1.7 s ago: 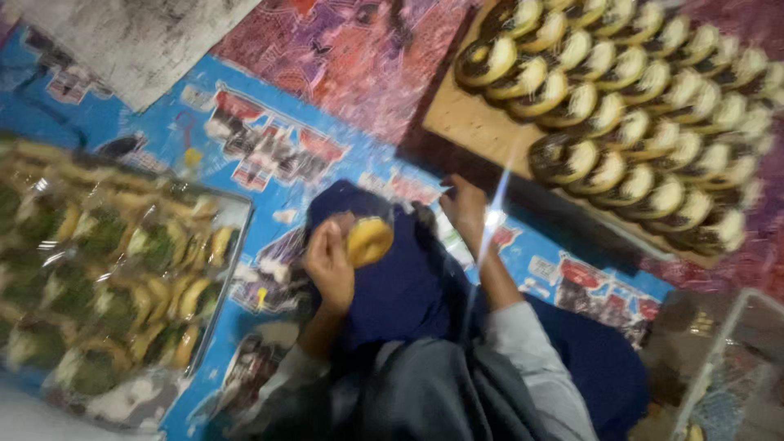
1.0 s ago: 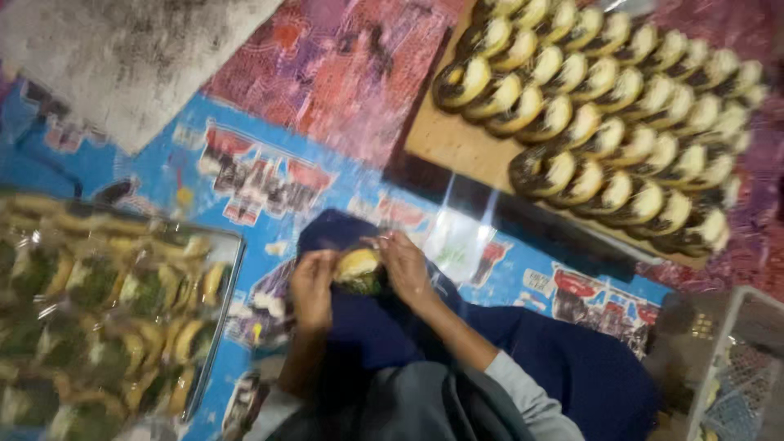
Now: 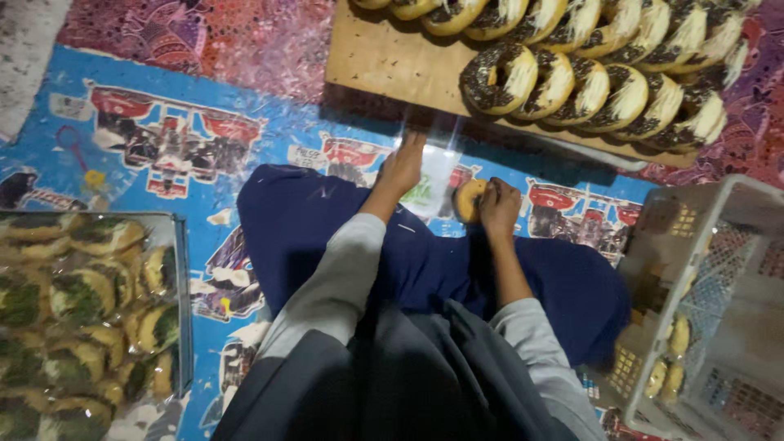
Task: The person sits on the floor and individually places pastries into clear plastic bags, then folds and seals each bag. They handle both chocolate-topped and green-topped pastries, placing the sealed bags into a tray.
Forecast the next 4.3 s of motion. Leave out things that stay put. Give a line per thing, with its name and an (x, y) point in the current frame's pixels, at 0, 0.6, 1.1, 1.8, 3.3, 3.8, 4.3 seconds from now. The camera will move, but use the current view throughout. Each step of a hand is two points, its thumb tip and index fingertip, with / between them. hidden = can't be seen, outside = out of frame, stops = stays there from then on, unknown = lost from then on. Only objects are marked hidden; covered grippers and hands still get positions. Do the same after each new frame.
donut in clear bag: (472, 201) (476, 216) stops
chocolate and cream donut: (499, 80) (499, 80) (499, 80) (498, 102) (284, 286) (282, 275) (300, 282)
clear plastic bag with green logo: (423, 184) (425, 170) (454, 140) (383, 100) (276, 281) (277, 272) (297, 277)
left hand: (417, 161)/(423, 139) (412, 146)/(398, 116) (440, 171)/(415, 132) (344, 81)/(368, 67) (269, 239)/(270, 226) (261, 252)/(271, 242) (258, 239)/(287, 232)
right hand: (498, 184)/(501, 180) (439, 159)/(439, 153) (437, 165)/(454, 122) (486, 134)/(535, 77) (288, 260)/(284, 252) (349, 185)/(346, 172) (331, 231)/(311, 236)

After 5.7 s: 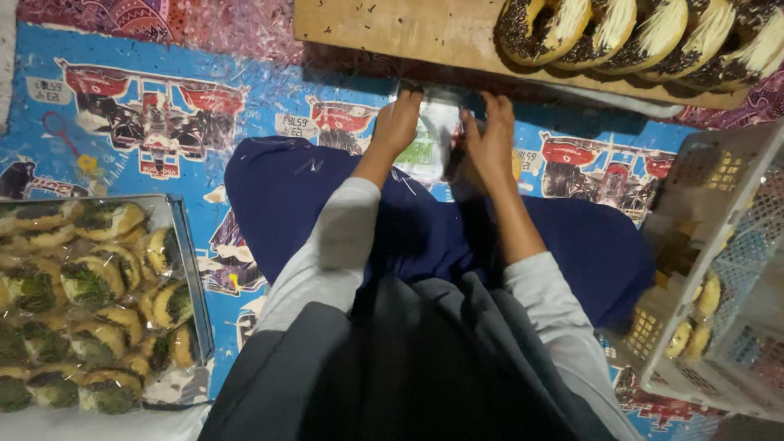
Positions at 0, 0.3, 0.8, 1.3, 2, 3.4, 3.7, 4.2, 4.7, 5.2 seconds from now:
chocolate and cream donut: (543, 27) (543, 27) (543, 27) (543, 27) (487, 124) (280, 269) (284, 276) (286, 244) (255, 222) (314, 197)
clear plastic bag with green logo: (424, 137) (431, 136) (437, 145) (451, 120) (415, 68) (252, 284) (254, 293) (261, 264) (240, 238) (310, 203)
left hand: (408, 117)/(417, 101) (430, 130)/(431, 116) (426, 106)/(427, 103) (430, 48)/(424, 39) (374, 34)/(406, 14) (260, 227)/(268, 217) (269, 228)/(276, 220) (268, 262)/(254, 247) (246, 248)/(253, 250) (297, 222)/(300, 232)
right hand: (468, 116)/(485, 94) (451, 118)/(456, 111) (443, 130)/(445, 104) (455, 152)/(444, 140) (471, 164)/(519, 92) (287, 250)/(282, 244) (276, 242)/(251, 233) (333, 234)/(326, 197) (321, 198)/(330, 205) (364, 173)/(373, 151)

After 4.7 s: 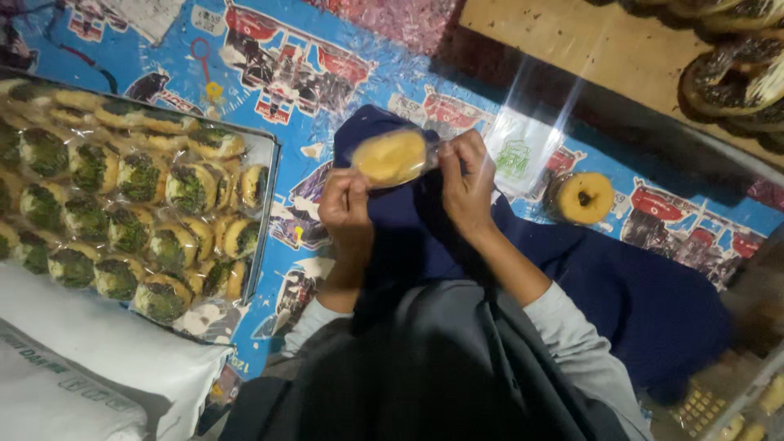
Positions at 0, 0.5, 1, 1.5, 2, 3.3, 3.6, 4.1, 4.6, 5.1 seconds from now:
donut in clear bag: (565, 200) (565, 200) (578, 201) (593, 202) outside outside stops
chocolate and cream donut: (584, 197) (584, 197) (592, 196) (599, 194) outside outside stops
chocolate and cream donut: (390, 158) (426, 160) (587, 196) (608, 188) outside outside stops
chocolate and cream donut: (733, 80) (733, 80) (733, 80) (733, 80) (733, 80) (733, 80) (733, 80) (733, 80) (757, 52) (647, 95)
clear plastic bag with green logo: (584, 197) (584, 197) (592, 196) (599, 194) outside outside stops
clear plastic bag with green logo: (392, 158) (425, 161) (584, 193) (605, 187) outside outside stops
clear plastic bag with green logo: hidden hidden hidden hidden (534, 123) (559, 129) (590, 135) (641, 98) (624, 57) (658, 61)
left hand: (358, 186)/(363, 191) (403, 180)/(403, 190) (576, 192)/(559, 193) (594, 186)/(593, 180) (550, 149)/(545, 128) (568, 146)/(577, 106) (550, 109)/(558, 85) (616, 98)/(626, 63) (598, 18)/(629, 21) (594, 31)/(639, 13)
right hand: (444, 158)/(445, 169) (470, 157)/(479, 142) (607, 193)/(626, 194) (633, 193)/(631, 181) outside (572, 130)/(574, 122) (625, 165)/(656, 133) (606, 162)/(635, 128) (736, 93)/outside (639, 142)/(735, 84)

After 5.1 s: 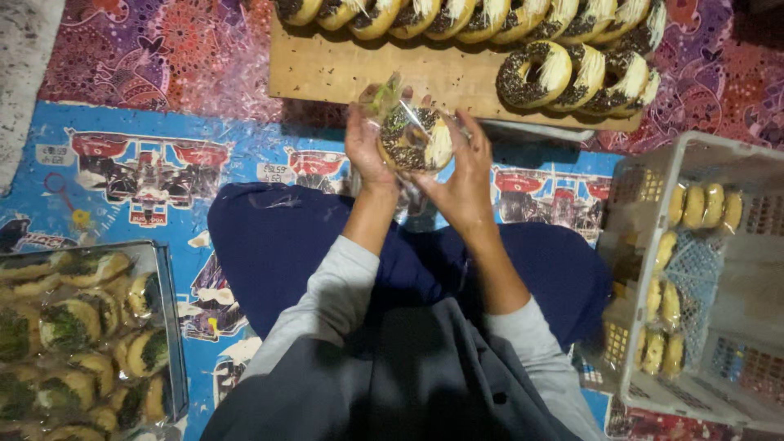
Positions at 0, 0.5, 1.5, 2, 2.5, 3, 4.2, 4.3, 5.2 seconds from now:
chocolate and cream donut: (414, 138) (400, 134) (242, 309) (248, 289) (242, 262) (245, 244) (429, 219) stops
clear plastic bag with green logo: (398, 116) (400, 130) (258, 292) (259, 276) (251, 253) (251, 242) (429, 219) stops
clear plastic bag with green logo: hidden hidden hidden hidden hidden hidden (382, 191) (374, 196) (242, 112)
left hand: (349, 107)/(376, 85) (417, 190)/(383, 165) (242, 270)/(245, 256) (238, 271)/(237, 262) (229, 287)/(223, 275) (215, 266)/(222, 269) (378, 181)/(362, 157) (359, 171)/(336, 144) (217, 118)/(203, 99)
right hand: (413, 180)/(447, 121) (407, 168)/(433, 121) (239, 275)/(217, 266) (271, 272)/(248, 257) (288, 275)/(283, 238) (279, 219)/(282, 226) (396, 173)/(394, 168) (386, 177)/(381, 167) (301, 75)/(316, 39)

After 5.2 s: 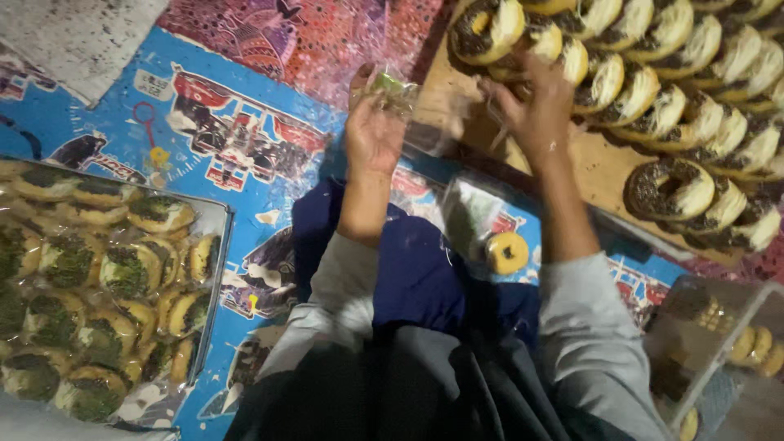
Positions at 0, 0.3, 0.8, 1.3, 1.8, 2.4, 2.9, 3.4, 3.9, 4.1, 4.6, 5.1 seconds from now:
chocolate and cream donut: (486, 31) (478, 26) (410, 138) (442, 138) (343, 284) (369, 283) (364, 292) (358, 247) (454, 236) (539, 250) stops
clear plastic bag with green logo: (402, 100) (366, 93) (401, 120) (441, 138) (348, 268) (371, 274) (365, 284) (358, 245) (454, 235) (537, 250) stops
left hand: (375, 97)/(368, 73) (325, 84)/(347, 68) (355, 116)/(385, 82) (462, 206)/(467, 199) (320, 244)/(327, 234) (343, 265)/(345, 257) (303, 264)/(324, 249) (326, 265)/(328, 278) (439, 256)/(435, 258) (483, 210)/(488, 191) (492, 225)/(498, 221) (475, 198)/(477, 193)
right hand: (486, 89)/(515, 58) (465, 61)/outside (404, 173)/(440, 115) (439, 170)/(480, 125) (362, 272)/(363, 266) (384, 215)/(377, 198) (383, 267)/(369, 253) (403, 240)/(407, 249) (473, 230)/(468, 229) (561, 244)/(552, 241) (509, 214)/(516, 207) (517, 214)/(523, 203)

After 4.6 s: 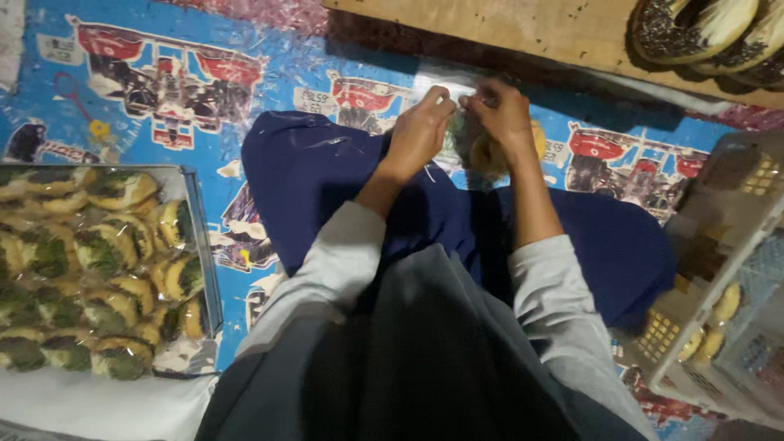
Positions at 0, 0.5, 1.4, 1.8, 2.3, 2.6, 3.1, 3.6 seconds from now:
chocolate and cream donut: outside outside outside outside outside (330, 45) (357, 43) (291, 149)
clear plastic bag with green logo: (453, 120) (433, 122) (424, 74) (323, 10) (304, 18) (318, 25) (360, 39) (301, 140)
left hand: (449, 116)/(453, 109) (410, 85)/(411, 78) (383, 116)/(342, 56) (307, 18)/outside (251, 19)/outside (262, 26)/outside (392, 122)/(341, 97) (335, 186)/(294, 148)
right hand: (470, 98)/(480, 88) (449, 93)/(454, 76) (407, 104)/(418, 45) outside (409, 7)/outside (337, 97)/(365, 10) (378, 85)/(408, 21) (332, 163)/(319, 109)

